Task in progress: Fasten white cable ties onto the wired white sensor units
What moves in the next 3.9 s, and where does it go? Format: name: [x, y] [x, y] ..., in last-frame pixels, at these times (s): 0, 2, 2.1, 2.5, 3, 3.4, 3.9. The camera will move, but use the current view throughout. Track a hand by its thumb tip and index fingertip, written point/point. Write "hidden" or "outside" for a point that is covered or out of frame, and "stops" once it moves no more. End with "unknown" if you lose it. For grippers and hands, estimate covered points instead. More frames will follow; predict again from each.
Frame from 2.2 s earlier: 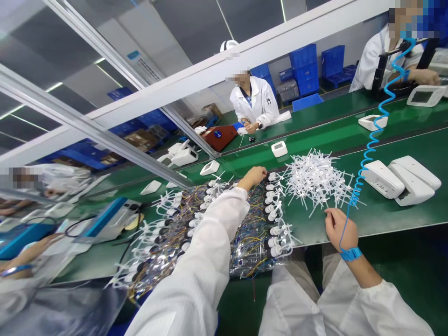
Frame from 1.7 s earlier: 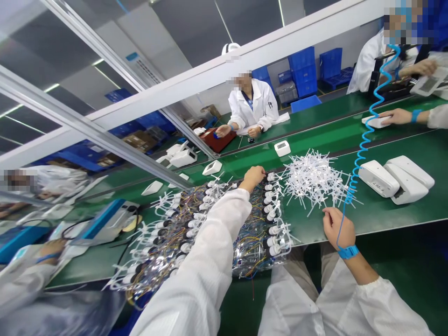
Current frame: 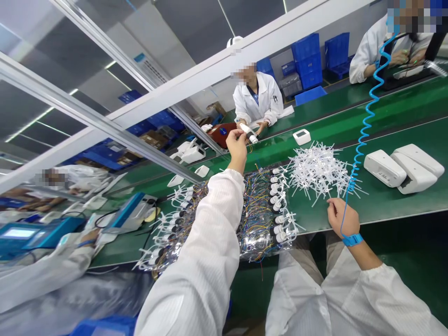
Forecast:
wired white and black sensor unit: [252, 138] [330, 274] [330, 276] [330, 266] [310, 250] [315, 247] [316, 245]
left hand: [245, 133]/[242, 132] [334, 285]/[336, 275] [334, 287]/[339, 274] [333, 273]/[335, 265] [312, 252]/[313, 246] [315, 248]/[319, 244] [315, 244]/[320, 244]
right hand: [331, 205]/[326, 202] [326, 254]/[319, 246] [326, 251]/[319, 248] [330, 247]/[321, 246] [326, 249]/[320, 253] [323, 264]/[322, 272] [321, 254]/[322, 269]

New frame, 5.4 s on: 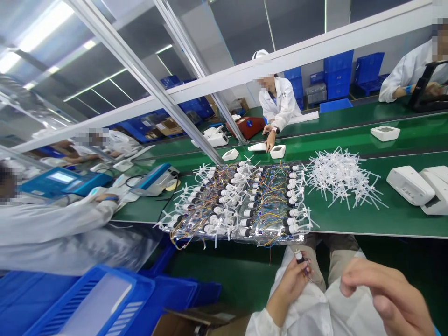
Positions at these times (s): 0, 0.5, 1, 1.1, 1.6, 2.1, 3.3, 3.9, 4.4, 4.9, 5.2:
wired white and black sensor unit: [299, 257] [297, 251] [298, 249] [298, 250] [298, 249] [317, 257] [330, 203] [331, 202] [334, 205] [331, 205] [325, 203]
white cable tie: hidden hidden hidden hidden hidden [330, 201] [361, 198] [360, 197] [357, 199] [353, 200] [348, 198]
left hand: [308, 263]/[305, 254] [305, 256]/[303, 250] [306, 255]/[304, 248] [306, 255]/[304, 248] [306, 252]/[303, 249] [327, 267]/[325, 260] [342, 202]/[339, 202] [343, 204]/[340, 201] [345, 206]/[344, 205] [346, 203]/[343, 206] [338, 198]/[336, 202]

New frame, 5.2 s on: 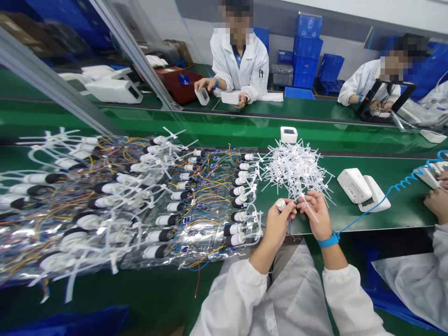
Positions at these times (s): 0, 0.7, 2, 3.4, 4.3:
wired white and black sensor unit: [281, 205] [292, 207] [297, 208] [299, 212] [301, 215]
white cable tie: [305, 200] [316, 200] [319, 204] [322, 207] [324, 213]
left hand: [296, 202]/[293, 204] [302, 209]/[297, 209] [302, 208]/[303, 210] [304, 214]/[306, 212] [308, 218]/[308, 218]
right hand: [300, 204]/[305, 195] [306, 204]/[308, 202] [304, 205]/[313, 205] [307, 210]/[310, 200] [309, 216]/[309, 216]

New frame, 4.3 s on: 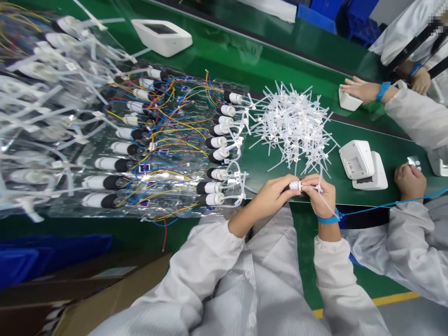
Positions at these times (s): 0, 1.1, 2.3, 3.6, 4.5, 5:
wired white and black sensor unit: [293, 186] [293, 185] [293, 180] [292, 173] [289, 176] [287, 172]
white cable tie: [318, 188] [316, 189] [318, 182] [304, 170] [304, 169] [293, 160]
left hand: [300, 190]/[300, 190] [299, 189]/[295, 191] [300, 183]/[300, 183] [298, 181]/[296, 169] [294, 180]/[294, 171] [290, 176]/[290, 163]
right hand: [301, 187]/[302, 188] [301, 187]/[300, 186] [302, 184]/[305, 177] [296, 181]/[299, 168] [321, 175]/[322, 170] [308, 176]/[309, 170]

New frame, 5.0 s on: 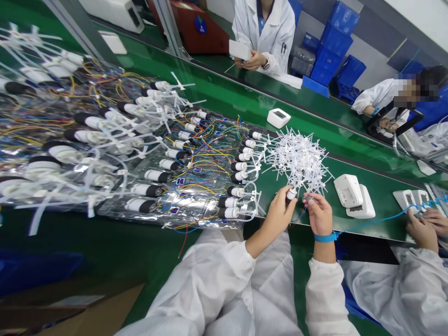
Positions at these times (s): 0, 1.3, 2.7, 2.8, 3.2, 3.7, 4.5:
wired white and black sensor unit: [290, 195] [280, 198] stops
white cable tie: [297, 186] hidden [278, 180] [278, 180] [280, 181] [280, 184] [275, 183]
left hand: [293, 199]/[294, 188] [287, 196]/[288, 192] [292, 197]/[286, 198] [293, 199]/[287, 199] [294, 201]/[288, 202] stops
right hand: [308, 199]/[309, 195] [290, 202]/[288, 199] [292, 203]/[292, 198] [293, 202]/[292, 199] [292, 204]/[293, 200] [292, 205]/[292, 202] [295, 202]/[297, 198]

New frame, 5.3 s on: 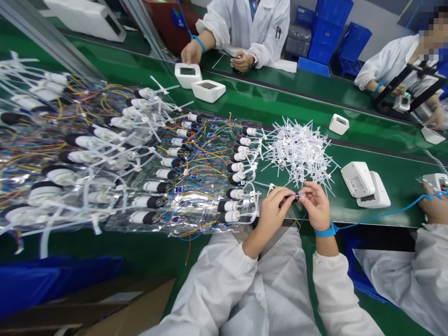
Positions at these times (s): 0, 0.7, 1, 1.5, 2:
right hand: [300, 197]/[303, 184] [298, 198]/[302, 196] [297, 200]/[300, 199] stops

